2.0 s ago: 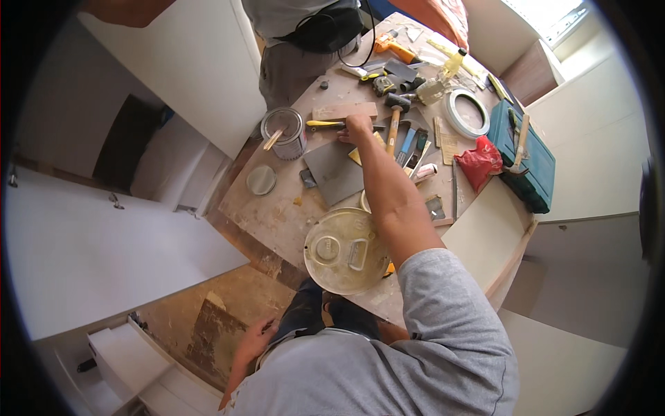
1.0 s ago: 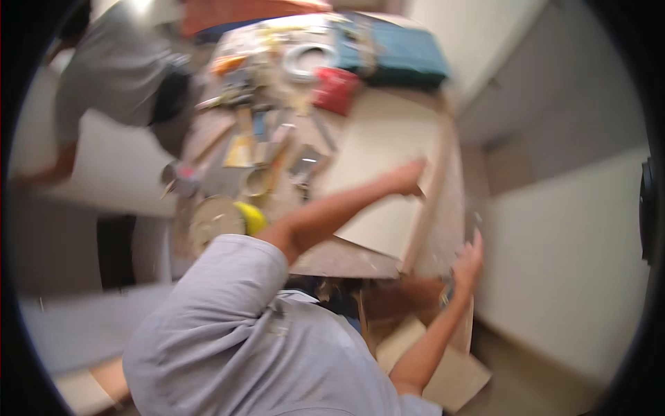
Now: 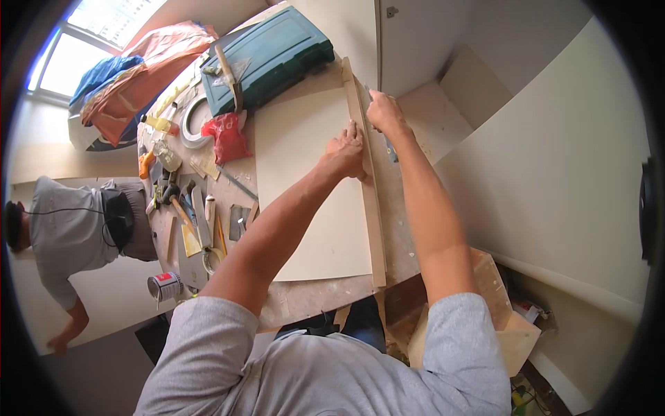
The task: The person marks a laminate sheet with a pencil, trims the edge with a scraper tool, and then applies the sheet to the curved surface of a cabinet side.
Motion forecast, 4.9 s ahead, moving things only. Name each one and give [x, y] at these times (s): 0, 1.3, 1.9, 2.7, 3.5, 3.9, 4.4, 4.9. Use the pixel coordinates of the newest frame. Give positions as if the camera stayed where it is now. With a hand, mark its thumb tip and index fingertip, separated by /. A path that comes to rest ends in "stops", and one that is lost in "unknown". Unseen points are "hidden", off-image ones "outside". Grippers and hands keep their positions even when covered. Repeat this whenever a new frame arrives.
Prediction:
yellow and black utility knife: [384, 131] hidden [382, 191] [388, 282] [401, 171] [377, 119] [374, 116] [382, 180]
long wooden straightedge strip: [368, 175] [369, 178] [371, 192] [373, 211] [367, 184] [366, 179] [365, 172] [371, 198]
left hand: [363, 184]/[357, 124] [367, 182]/[364, 126] [370, 180]/[362, 122] [372, 183]/[361, 123] [367, 199]/[361, 131] unknown
right hand: [374, 101]/[372, 92] [375, 131]/[378, 137] [391, 203]/[391, 191] [394, 294]/[400, 276] [395, 131]/[393, 117] [364, 95]/[363, 92] [377, 115]/[378, 119] [387, 190]/[390, 181]

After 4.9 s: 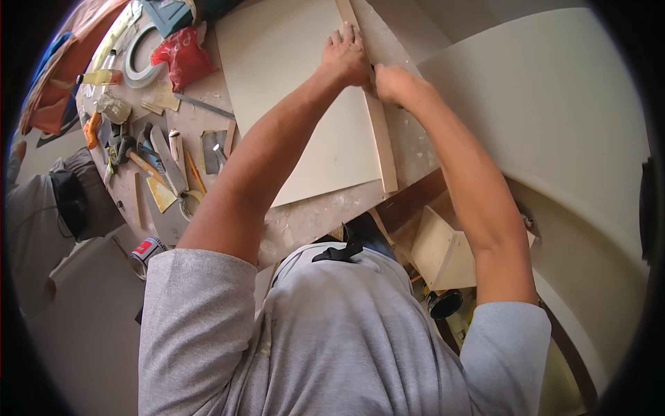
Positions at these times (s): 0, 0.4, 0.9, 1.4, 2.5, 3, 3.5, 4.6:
yellow and black utility knife: [378, 77] [375, 58] [370, 37] [365, 18] [407, 87] hidden hidden [367, 22]
long wooden straightedge strip: [372, 96] [374, 108] [365, 80] [365, 64] [373, 96] [376, 103] [377, 115] [359, 61]
right hand: [386, 88]/[386, 79] [403, 168]/[402, 156] [427, 122]/[420, 103] outside [377, 67]/[382, 61] [399, 144]/[400, 137] [409, 199]/[407, 187] outside

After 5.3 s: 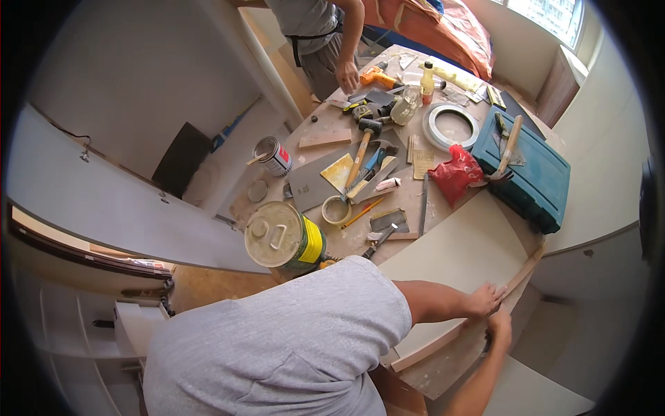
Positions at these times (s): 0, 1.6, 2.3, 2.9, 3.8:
yellow and black utility knife: [488, 341] [436, 207] [408, 175] stops
long wooden straightedge strip: [480, 310] [525, 296] [472, 317] [482, 317] [432, 168]
cream laminate sheet: [457, 265] [457, 265] [457, 265] [449, 268] [439, 301]
left hand: [471, 317]/[502, 292] [291, 304]/[296, 289] [335, 311]/[344, 294] [377, 289]/[375, 255] [351, 318]/[360, 317]
right hand: [489, 306]/[493, 307] [426, 166]/[427, 162] [449, 311]/[465, 322] [461, 324]/[473, 329] [429, 174]/[441, 177]

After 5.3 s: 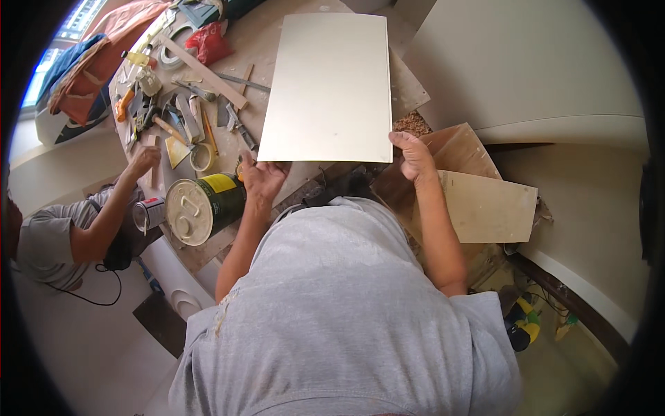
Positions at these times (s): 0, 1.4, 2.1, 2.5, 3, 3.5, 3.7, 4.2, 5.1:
cream laminate sheet: [330, 88] [322, 97] [335, 100] [337, 94] [329, 106] [341, 112] [352, 112] [356, 102] [356, 98]
thin laminate offcut strip: hidden [375, 109] [387, 115] [405, 76] [401, 35] [437, 115] [446, 143] hidden hidden
long gray sanding block: [189, 118] [189, 118] [189, 118] [189, 118] [189, 118] [189, 118] [189, 118] [189, 118] [200, 71]
left hand: [247, 145]/[275, 140] [314, 156]/[324, 156] [313, 167]/[321, 167] [312, 168]/[322, 163] [309, 178]/[320, 170] [326, 174]/[333, 171] [318, 176]/[324, 178] [320, 175]/[323, 178] [318, 160]/[327, 165]
right hand: [389, 131]/[388, 134] [376, 118]/[373, 119] [390, 69]/[385, 70] [395, 67]/[393, 60] [406, 20]/[401, 21] [534, 69]/[533, 70] [497, 74]/[503, 76] [225, 118]/[231, 115] [203, 41]/[193, 47]

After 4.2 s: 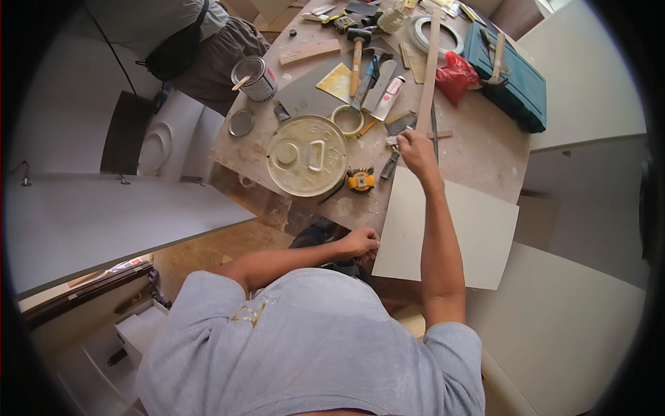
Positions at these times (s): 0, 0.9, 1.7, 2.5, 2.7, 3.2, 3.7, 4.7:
cream laminate sheet: [449, 231] [453, 231] [446, 185] [444, 229] [444, 235] [442, 232] [439, 230] [436, 229]
long gray sanding block: [379, 85] [445, 96] [476, 304] [447, 305] [431, 299] [434, 285] [446, 287] [443, 286]
left hand: [382, 240]/[379, 243] [399, 237]/[394, 242] [419, 242]/[421, 245] [384, 226]/[381, 232] [373, 251]/[364, 250] unknown
right hand: [400, 132]/[401, 134] [471, 86]/[460, 75] [482, 299]/[474, 292] [447, 300]/[442, 294] [431, 299]/[427, 290] [432, 285]/[430, 273] stops

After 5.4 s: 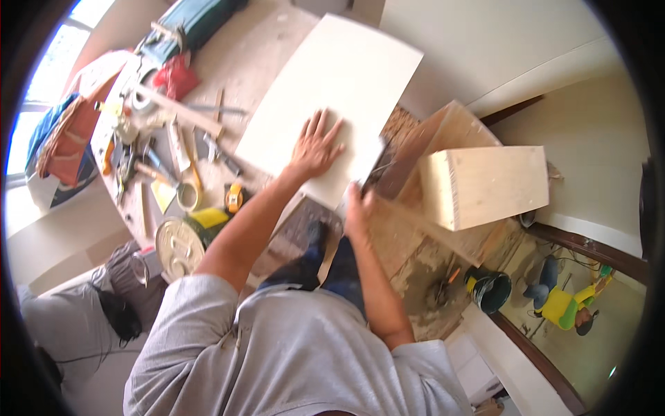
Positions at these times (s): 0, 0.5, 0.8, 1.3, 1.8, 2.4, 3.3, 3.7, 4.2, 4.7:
long gray sanding block: [363, 172] [392, 166] [434, 91] [435, 70] [436, 71] [437, 71] [439, 67] [427, 85] [416, 102] [425, 85]
left hand: [346, 142]/[342, 115] [378, 101]/[379, 77] [408, 79]/[407, 59] [405, 92]/[407, 73] unknown
right hand: [357, 180]/[358, 181] [393, 169]/[388, 166] [433, 91]/[425, 93] [438, 68]/[430, 72] [436, 71]/[429, 76] [436, 69]/[428, 74] [435, 68]/[430, 73] [423, 90]/[417, 93] [414, 108]/[408, 109] [424, 87]/[418, 91]

